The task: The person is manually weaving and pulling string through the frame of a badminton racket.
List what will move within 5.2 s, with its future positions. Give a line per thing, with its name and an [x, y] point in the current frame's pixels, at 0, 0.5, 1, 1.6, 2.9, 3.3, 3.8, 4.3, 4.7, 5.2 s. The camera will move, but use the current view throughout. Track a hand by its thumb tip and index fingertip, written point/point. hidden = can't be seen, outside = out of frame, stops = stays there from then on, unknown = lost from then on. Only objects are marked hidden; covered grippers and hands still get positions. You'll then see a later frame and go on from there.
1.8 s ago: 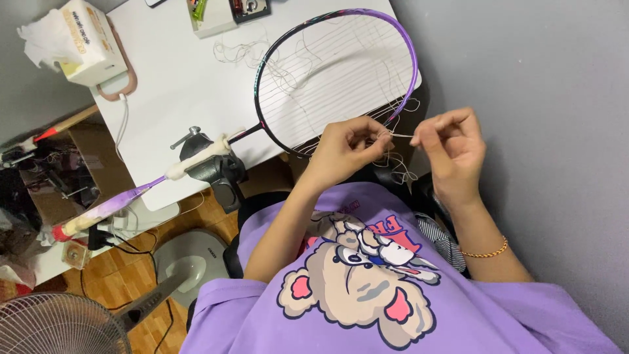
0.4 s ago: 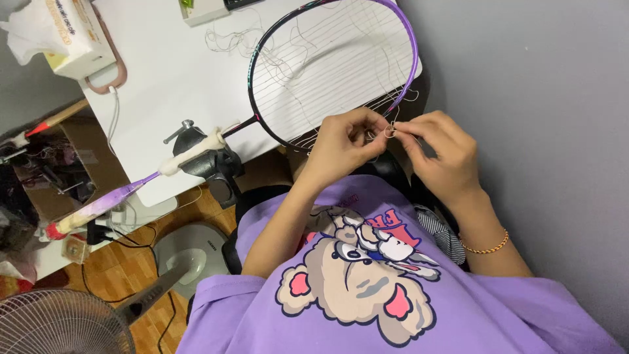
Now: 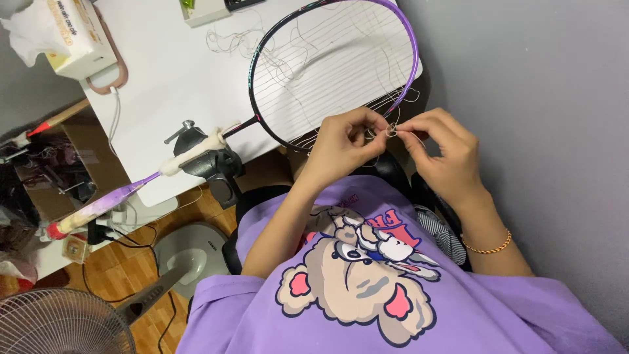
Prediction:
left hand: [384, 138]/[384, 131] [383, 136]/[383, 130] [385, 142]/[386, 134] [382, 136]/[379, 132] [374, 126]/[378, 125] [376, 128]/[380, 126] [379, 122]/[384, 123] [379, 125]/[381, 123] [380, 128]/[380, 111] [384, 136]/[380, 114]
right hand: [400, 132]/[402, 127] [394, 138]/[411, 124] [399, 132]/[402, 129] [435, 106]/[419, 111] [427, 119]/[418, 107] [392, 144]/[385, 123] [378, 144]/[391, 133] [396, 126]/[401, 123] [396, 126]/[403, 126] [390, 134]/[387, 124]

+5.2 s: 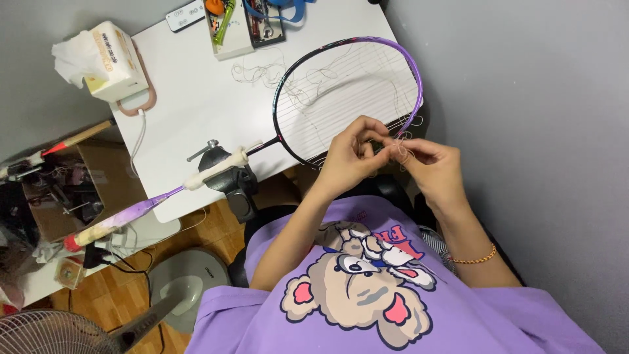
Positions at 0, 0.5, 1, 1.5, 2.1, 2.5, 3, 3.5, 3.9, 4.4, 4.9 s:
white racket string: [398, 148] [385, 139] [378, 138] [376, 139] [375, 138] [364, 146] [418, 131] [403, 154] [409, 152] [402, 147] [392, 158]
left hand: [390, 152]/[386, 133] [384, 142]/[379, 135] [354, 137]/[351, 148] [372, 158]/[373, 139] [351, 152]/[357, 148] [323, 138]/[338, 116] [276, 100]/[291, 122] [389, 144]/[395, 147] [405, 151]/[413, 146] [400, 164]/[407, 157] [376, 159]/[385, 176]
right hand: [395, 151]/[392, 143] [388, 145]/[389, 140] [388, 136]/[384, 134] [381, 139]/[380, 136] [390, 132]/[389, 130] [379, 146]/[378, 144] [435, 126]/[430, 124] [409, 154]/[398, 156] [413, 154]/[406, 162] [406, 158]/[412, 153] [400, 154]/[404, 151]

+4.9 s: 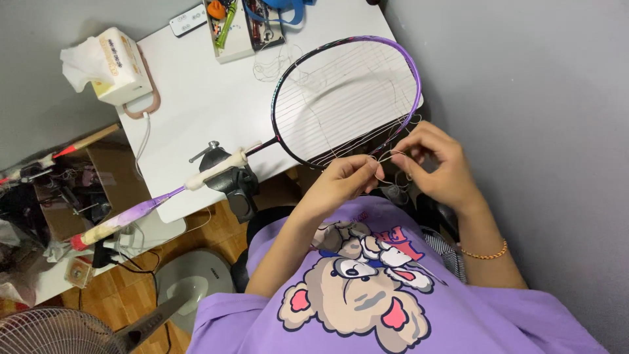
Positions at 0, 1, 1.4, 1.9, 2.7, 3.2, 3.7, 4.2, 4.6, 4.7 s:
white racket string: [387, 160] [402, 154] [397, 161] [404, 180] [360, 141] [364, 142] [356, 137] [363, 139] stops
left hand: [372, 161]/[381, 178] [340, 206]/[349, 217] [301, 158]/[320, 165] [405, 162]/[418, 153] [342, 133]/[349, 128] [341, 134]/[349, 129] [350, 140]/[350, 126] [355, 139]/[354, 128] [359, 141]/[360, 133] [359, 141]/[360, 134]
right hand: [395, 157]/[400, 153] [480, 96]/[471, 102] [447, 144]/[456, 112] [427, 163]/[410, 146] [373, 128]/[379, 134] [379, 121]/[385, 128] [355, 137]/[357, 130] [367, 129]/[369, 126] stops

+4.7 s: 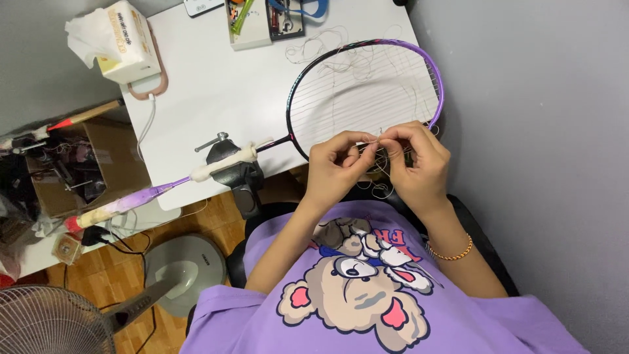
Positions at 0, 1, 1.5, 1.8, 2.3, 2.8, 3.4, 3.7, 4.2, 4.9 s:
white racket string: [379, 149] [380, 156] [378, 152] [375, 146] [373, 143] stops
left hand: [374, 149]/[375, 142] [375, 153]/[377, 155] [368, 146]/[369, 146] [365, 143]/[367, 142] [362, 137]/[363, 137] [364, 137]/[366, 138] [361, 134]/[365, 137] [362, 134]/[363, 132] [362, 134]/[363, 130] [368, 139]/[369, 136]
right hand: [382, 137]/[388, 136] [389, 141]/[388, 143] [400, 134]/[399, 119] [370, 152]/[377, 144] [387, 145]/[380, 141] [375, 144]/[372, 145] [370, 143]/[378, 140] [372, 143]/[381, 141] [379, 145]/[387, 138] [379, 139]/[381, 134]

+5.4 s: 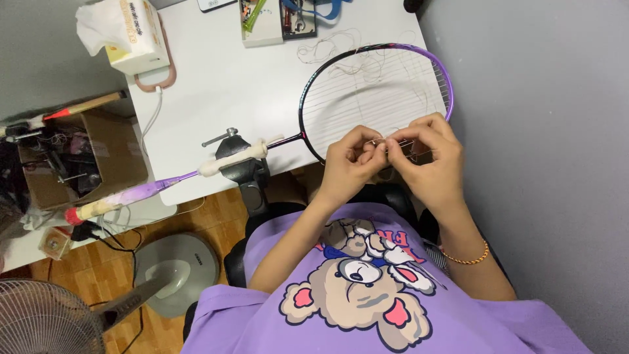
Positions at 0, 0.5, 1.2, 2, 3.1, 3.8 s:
white racket string: [383, 143] [383, 146] [393, 151] [395, 152] [417, 164] [406, 164]
left hand: [384, 148]/[383, 146] [385, 155]/[381, 150] [384, 158]/[379, 154] [378, 152]/[379, 151] [337, 125]/[354, 123] [285, 90]/[306, 56]
right hand: [390, 141]/[393, 136] [391, 145]/[388, 144] [423, 135]/[410, 143] [420, 150]/[416, 119] [616, 127]/[613, 132] [511, 135]/[495, 122]

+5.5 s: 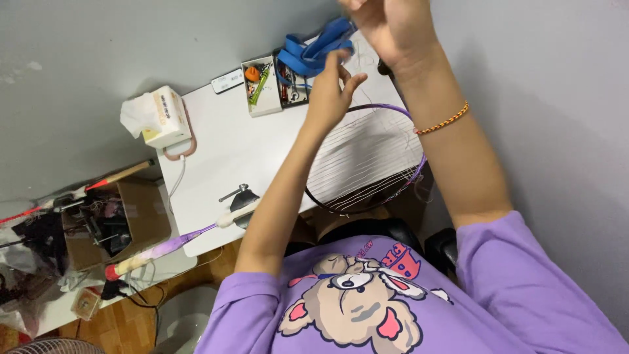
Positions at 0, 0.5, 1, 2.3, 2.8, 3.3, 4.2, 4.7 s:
white racket string: [361, 67] [258, 56] [379, 68] [357, 84] [363, 77] [366, 76] [362, 76] [360, 77]
left hand: [362, 68]/[342, 57] [160, 15]/[139, 23] [365, 96]/[372, 93] [329, 100]/[343, 83] [356, 97]/[363, 96] [362, 101]/[364, 99] stops
right hand: outside [354, 109]/[351, 107] outside [377, 83]/[372, 89] [380, 87]/[374, 91] [379, 84]/[375, 88] stops

